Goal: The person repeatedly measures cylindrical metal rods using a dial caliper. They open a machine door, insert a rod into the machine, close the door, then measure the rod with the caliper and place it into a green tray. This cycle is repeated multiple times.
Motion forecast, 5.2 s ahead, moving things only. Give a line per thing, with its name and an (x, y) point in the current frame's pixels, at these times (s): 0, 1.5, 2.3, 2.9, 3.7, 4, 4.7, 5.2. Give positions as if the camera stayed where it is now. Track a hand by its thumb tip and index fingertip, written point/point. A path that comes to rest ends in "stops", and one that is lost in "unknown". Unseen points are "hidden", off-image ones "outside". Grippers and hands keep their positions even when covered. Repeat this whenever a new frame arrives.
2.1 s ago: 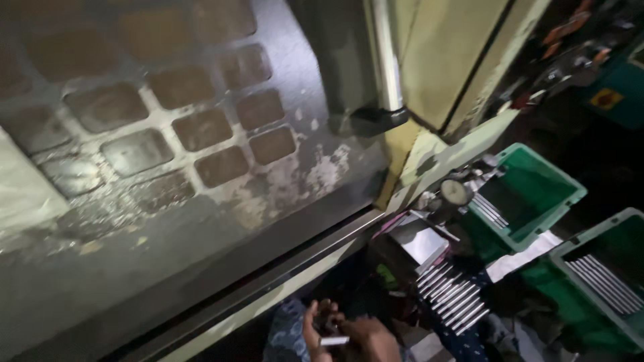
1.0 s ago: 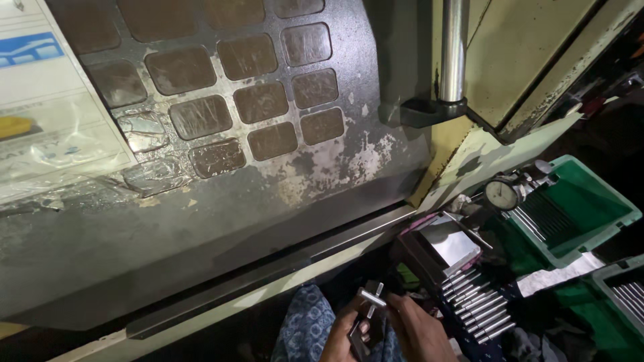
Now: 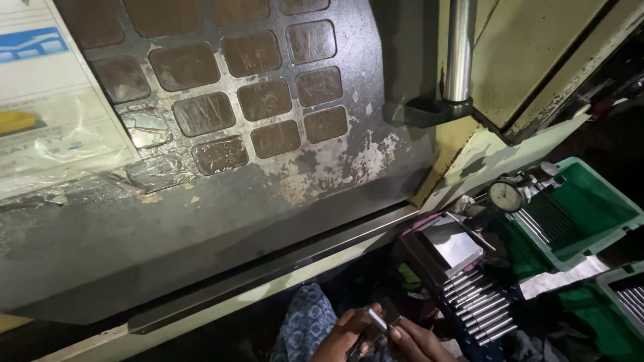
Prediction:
machined steel rod: (378, 320) (406, 308) (395, 268) (379, 294) (429, 273) (400, 272) (369, 287) (463, 238)
flat metal snap gauge: (374, 328) (338, 278) (357, 324) (353, 325) (360, 323) (365, 327) hidden hidden
notched brownish snap gauge: hidden (375, 313) (377, 296) (375, 298) (376, 297) (382, 301) (372, 300) hidden
left hand: (368, 314)/(381, 314) (333, 283)/(338, 276) (360, 285)/(374, 292) (357, 292)/(377, 287) (361, 285)/(369, 290) (358, 284)/(368, 295) (357, 273)/(358, 263) (343, 280)/(347, 277)
right hand: (394, 333)/(383, 324) (392, 315)/(387, 307) (401, 278)/(395, 271) (398, 310)/(389, 295) (408, 285)/(407, 287) (389, 285)/(382, 289) (365, 309)/(368, 300) (470, 249)/(472, 249)

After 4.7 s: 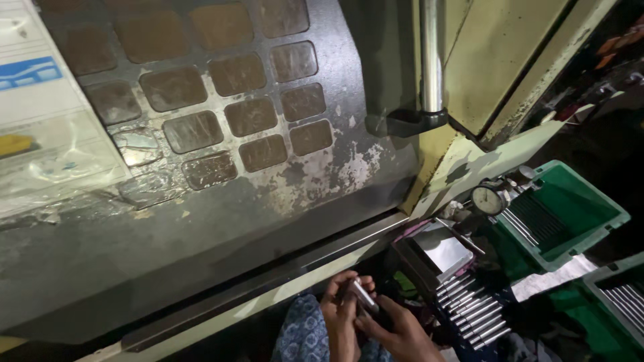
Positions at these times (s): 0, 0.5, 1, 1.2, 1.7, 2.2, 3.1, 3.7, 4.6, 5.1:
machined steel rod: (365, 297) (456, 244) (460, 233) (453, 244) (449, 244) (451, 246) (443, 232) (506, 226) (508, 233) (508, 233)
left hand: (353, 283)/(354, 273) (340, 291)/(344, 288) (358, 301)/(362, 298) (359, 305)/(362, 302) (360, 308)/(363, 304) (354, 302)/(357, 297) (352, 302)/(356, 294) (366, 300)/(371, 296) (460, 346)/(420, 301) (453, 337)/(422, 293)
right hand: (362, 319)/(365, 309) (464, 255)/(466, 255) (462, 240)/(468, 227) (459, 263)/(461, 262) (449, 248)/(431, 246) (433, 262)/(435, 255) (440, 244)/(447, 235) (510, 217)/(508, 221) (468, 295)/(476, 298) (448, 293)/(443, 309)

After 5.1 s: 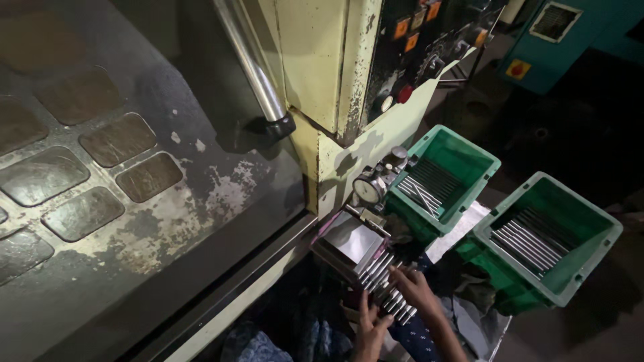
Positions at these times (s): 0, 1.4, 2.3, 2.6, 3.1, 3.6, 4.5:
plain steel rod: hidden hidden (399, 300) (363, 290) (305, 191) (221, 133) (232, 135)
left hand: (398, 303)/(365, 270) (404, 287)/(397, 271) (415, 314)/(414, 293) (363, 293)/(358, 280) (207, 168)/(198, 150) (164, 132)/(130, 95) (170, 134)/(135, 98)
right hand: (388, 263)/(388, 278) (427, 162)/(423, 165) (392, 267)/(372, 259) (408, 262)/(385, 256) (292, 184)/(283, 166) (202, 133)/(194, 98) (216, 133)/(207, 104)

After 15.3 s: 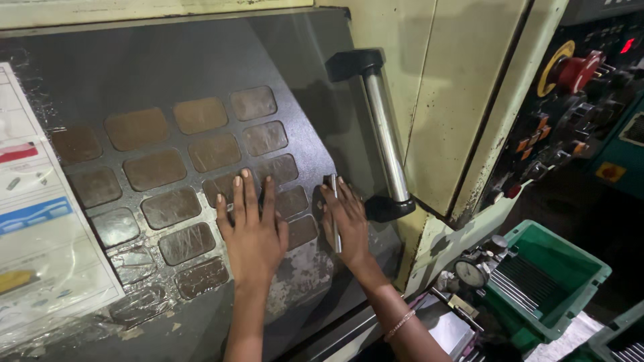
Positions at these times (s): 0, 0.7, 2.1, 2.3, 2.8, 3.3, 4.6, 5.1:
left hand: (276, 214)/(268, 179) (279, 208)/(267, 178) (289, 211)/(267, 178) (288, 210)/(268, 178) (287, 209)/(267, 178) (287, 209)/(268, 178) (291, 208)/(272, 178) (292, 207)/(273, 177)

